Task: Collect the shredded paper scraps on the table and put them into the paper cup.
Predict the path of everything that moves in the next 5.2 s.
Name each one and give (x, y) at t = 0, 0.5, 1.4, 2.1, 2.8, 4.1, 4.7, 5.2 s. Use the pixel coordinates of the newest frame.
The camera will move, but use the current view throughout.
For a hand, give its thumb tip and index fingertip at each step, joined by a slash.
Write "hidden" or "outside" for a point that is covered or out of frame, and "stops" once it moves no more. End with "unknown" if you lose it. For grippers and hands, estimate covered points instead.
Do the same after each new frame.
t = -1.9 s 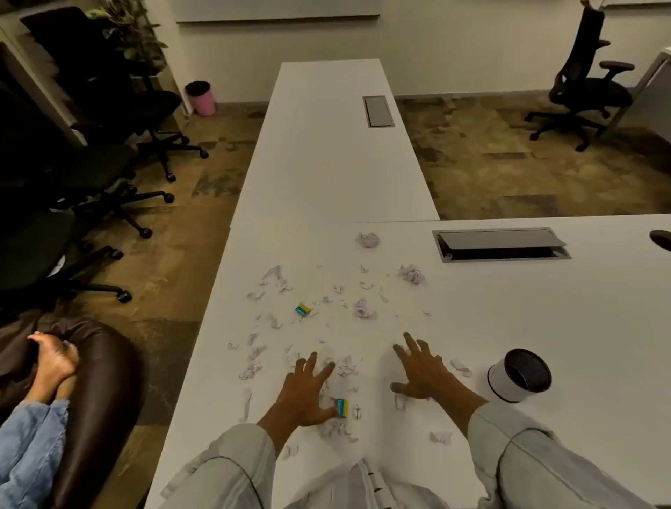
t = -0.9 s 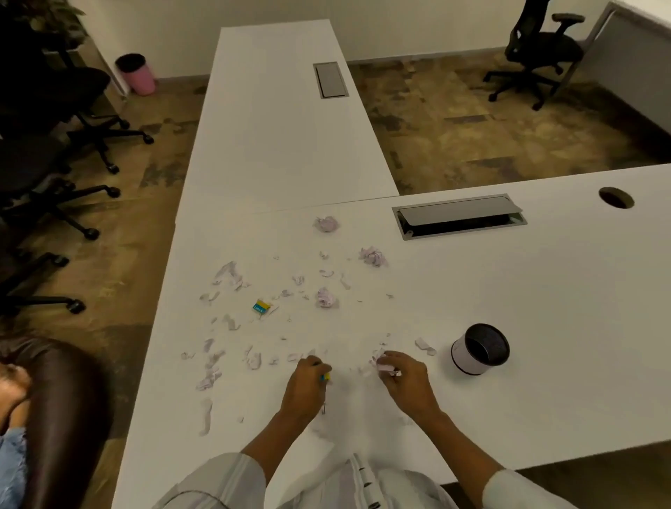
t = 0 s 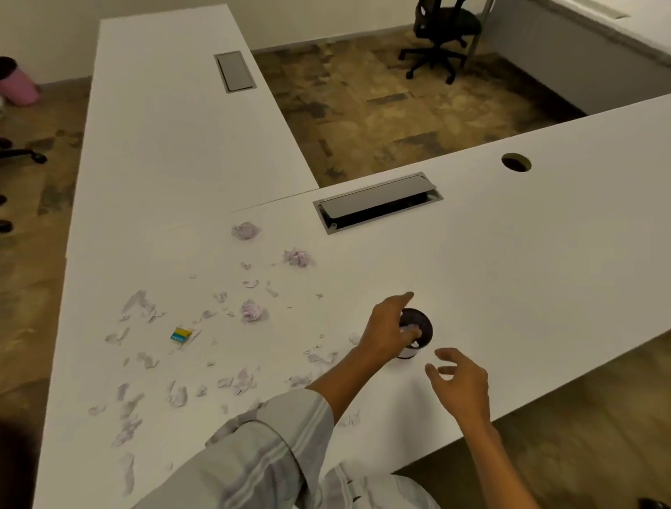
small yellow and blue packet: (374, 341) (416, 335) stops
bunch of paper scraps: hidden (328, 371) (328, 371) (328, 371) hidden (289, 384) (247, 397) (247, 397)
left hand: (421, 330)/(409, 294) (284, 397)/(264, 371) (256, 463)/(233, 420) (237, 462)/(243, 460) (351, 343)/(346, 339) (152, 495)/(97, 484) outside (185, 449)/(157, 436)
right hand: (428, 365)/(437, 351) (361, 425)/(374, 398) (379, 334)/(380, 330) (394, 303)/(396, 297) (429, 322)/(437, 313) (294, 405)/(291, 384) (329, 441)/(343, 402) (264, 428)/(270, 395)

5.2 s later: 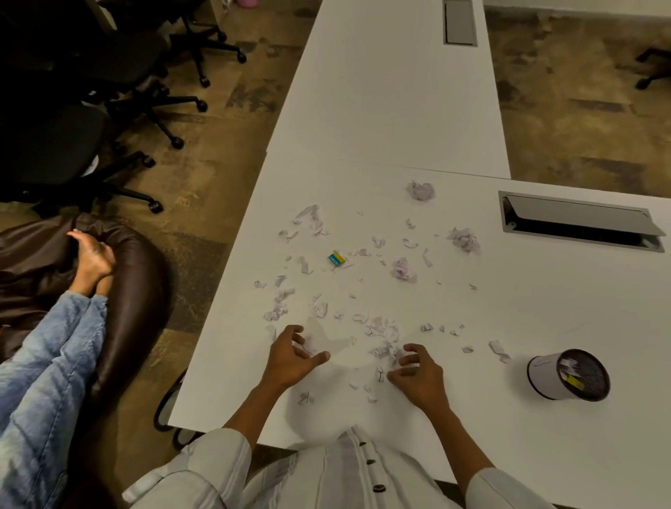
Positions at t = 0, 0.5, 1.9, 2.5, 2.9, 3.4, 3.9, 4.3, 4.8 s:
bunch of paper scraps: (385, 344) (385, 344) (360, 338) (389, 361) (501, 360) (597, 370) (597, 379) (597, 379) hidden
left hand: (331, 356)/(304, 332) (322, 408)/(290, 351) (319, 343)/(304, 303) (307, 376)/(316, 374) (385, 337)/(391, 336) (587, 368)/(590, 359) (563, 379)/(577, 350) (563, 391)/(592, 367) (403, 296)/(396, 252)
right hand: (390, 377)/(404, 353) (360, 395)/(384, 355) (363, 369)/(361, 335) (398, 362)/(390, 355) (503, 361)/(499, 353) (612, 371)/(610, 358) (629, 375)/(632, 357) (618, 354)/(624, 340) (465, 272)/(488, 251)

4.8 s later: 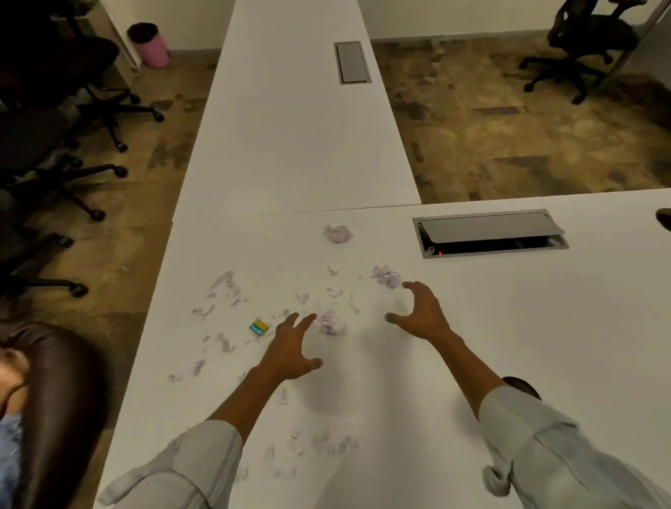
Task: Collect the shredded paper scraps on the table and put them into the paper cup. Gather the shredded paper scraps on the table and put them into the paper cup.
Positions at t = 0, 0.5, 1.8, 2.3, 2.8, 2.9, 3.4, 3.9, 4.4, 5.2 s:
small yellow and blue packet: (259, 326) (261, 330) (484, 389) (509, 408) stops
crumpled paper ball: (387, 276) hidden (522, 403) (532, 408) hidden hidden hidden hidden hidden hidden
crumpled paper ball: (331, 323) (331, 315) (514, 407) hidden hidden hidden hidden hidden hidden hidden
left hand: (325, 360)/(312, 311) (267, 343)/(262, 310) (495, 403)/(489, 382) (526, 427)/(520, 377) (404, 414)/(385, 364) (367, 415)/(347, 366) (221, 406)/(181, 362) (239, 337)/(202, 302) (258, 314)/(243, 270) (243, 436)/(253, 410)
right hand: (384, 317)/(405, 287) (315, 326)/(332, 288) (505, 408)/(519, 382) (572, 438)/(586, 421) (444, 405)/(448, 385) (417, 401)/(421, 375) (381, 340)/(408, 314) (311, 302)/(334, 273) (293, 264)/(311, 241) (315, 405)/(295, 384)

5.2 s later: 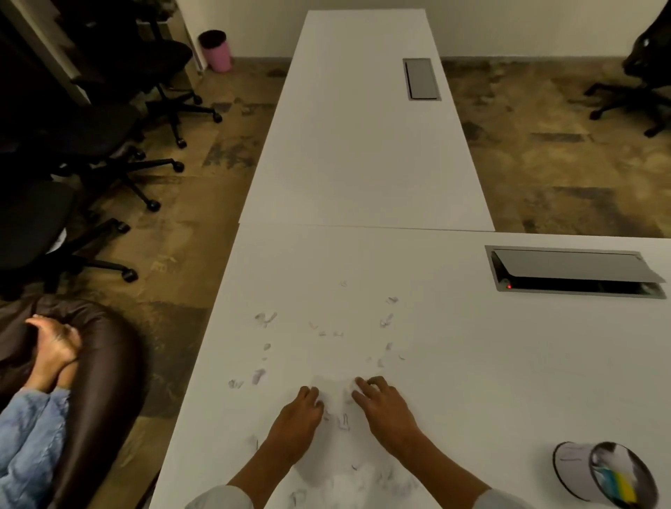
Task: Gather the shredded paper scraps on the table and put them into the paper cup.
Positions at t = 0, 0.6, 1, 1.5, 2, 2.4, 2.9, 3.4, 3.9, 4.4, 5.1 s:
crumpled paper ball: hidden (465, 413) (640, 467) (663, 483) (621, 465) (622, 478) stops
bunch of paper scraps: hidden (406, 403) (588, 446) (616, 460) (619, 468) hidden hidden hidden hidden hidden hidden
bunch of paper scraps: hidden hidden hidden hidden hidden hidden (355, 446) (355, 446) (355, 446) (337, 431) (322, 477)
left hand: (302, 458)/(314, 431) (402, 400)/(409, 411) (589, 444)/(591, 444) (642, 493)/(635, 439) (632, 500)/(630, 444) (571, 454)/(568, 412) (414, 433)/(391, 387) (301, 446)/(271, 404) (269, 477)/(224, 430) (312, 478)/(302, 405) outside/(311, 505)
right hand: (377, 437)/(358, 410) (459, 407)/(454, 393) (628, 456)/(631, 437) (662, 494)/outside (647, 480)/(632, 477) outside/(663, 471) (513, 435)/(525, 405) (408, 462)/(407, 418) outside/(437, 449) (343, 441)/(353, 390) outside/(327, 492)

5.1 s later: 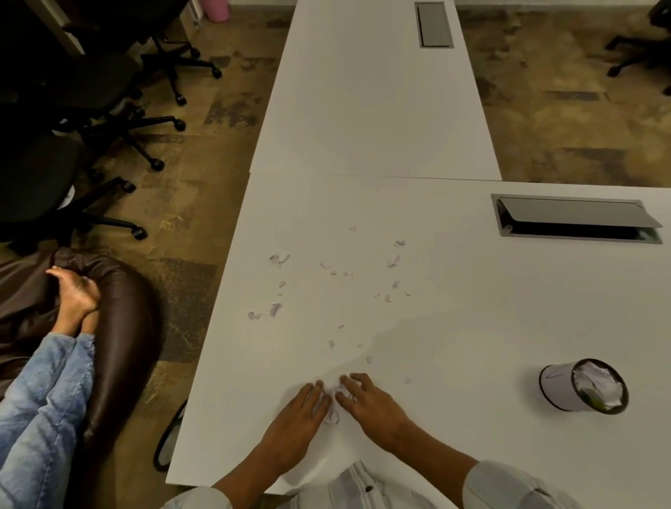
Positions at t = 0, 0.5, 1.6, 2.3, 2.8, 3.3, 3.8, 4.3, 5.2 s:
bunch of paper scraps: (332, 400) (342, 392) (596, 379) (583, 376) (599, 388) stops
left hand: (302, 462)/(326, 413) (322, 396)/(326, 402) (613, 396)/(601, 378) (576, 382)/(573, 354) (549, 363)/(550, 346) (507, 359)/(509, 345) (511, 364)/(512, 349) (498, 370)/(496, 355) (385, 429)/(382, 358)
right hand: (360, 428)/(340, 402) (365, 386)/(355, 380) (631, 400)/(635, 373) (601, 388)/(603, 384) (661, 375)/(663, 370) (591, 355)/(579, 349) (652, 398)/outside (585, 447)/(584, 435) (516, 407)/(532, 385)

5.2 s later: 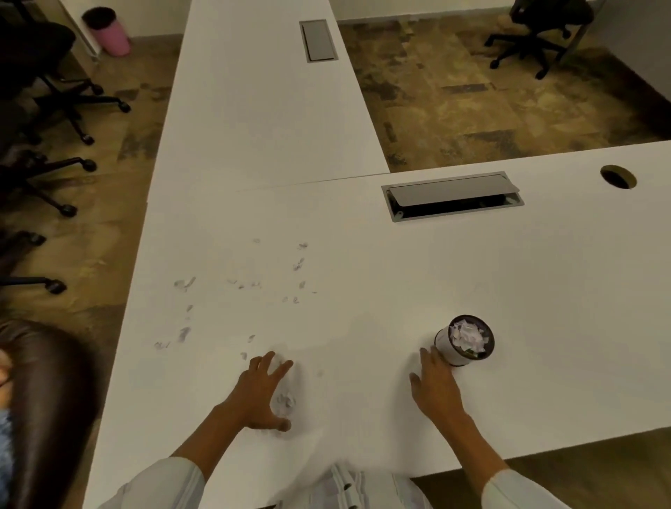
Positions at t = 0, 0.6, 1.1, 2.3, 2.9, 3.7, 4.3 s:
bunch of paper scraps: (284, 399) (274, 406) (260, 407) (477, 334) hidden hidden hidden
left hand: (292, 424)/(288, 358) (265, 433)/(262, 388) (267, 418)/(259, 380) (469, 325)/(470, 323) (379, 320)/(376, 297) (212, 368)/(158, 333) (234, 324)/(182, 303)
right hand: (414, 373)/(426, 349) (298, 398)/(306, 364) (288, 438)/(278, 425) (495, 327)/(484, 320) (464, 331)/(456, 323) (312, 285)/(318, 258) (281, 267)/(298, 246)

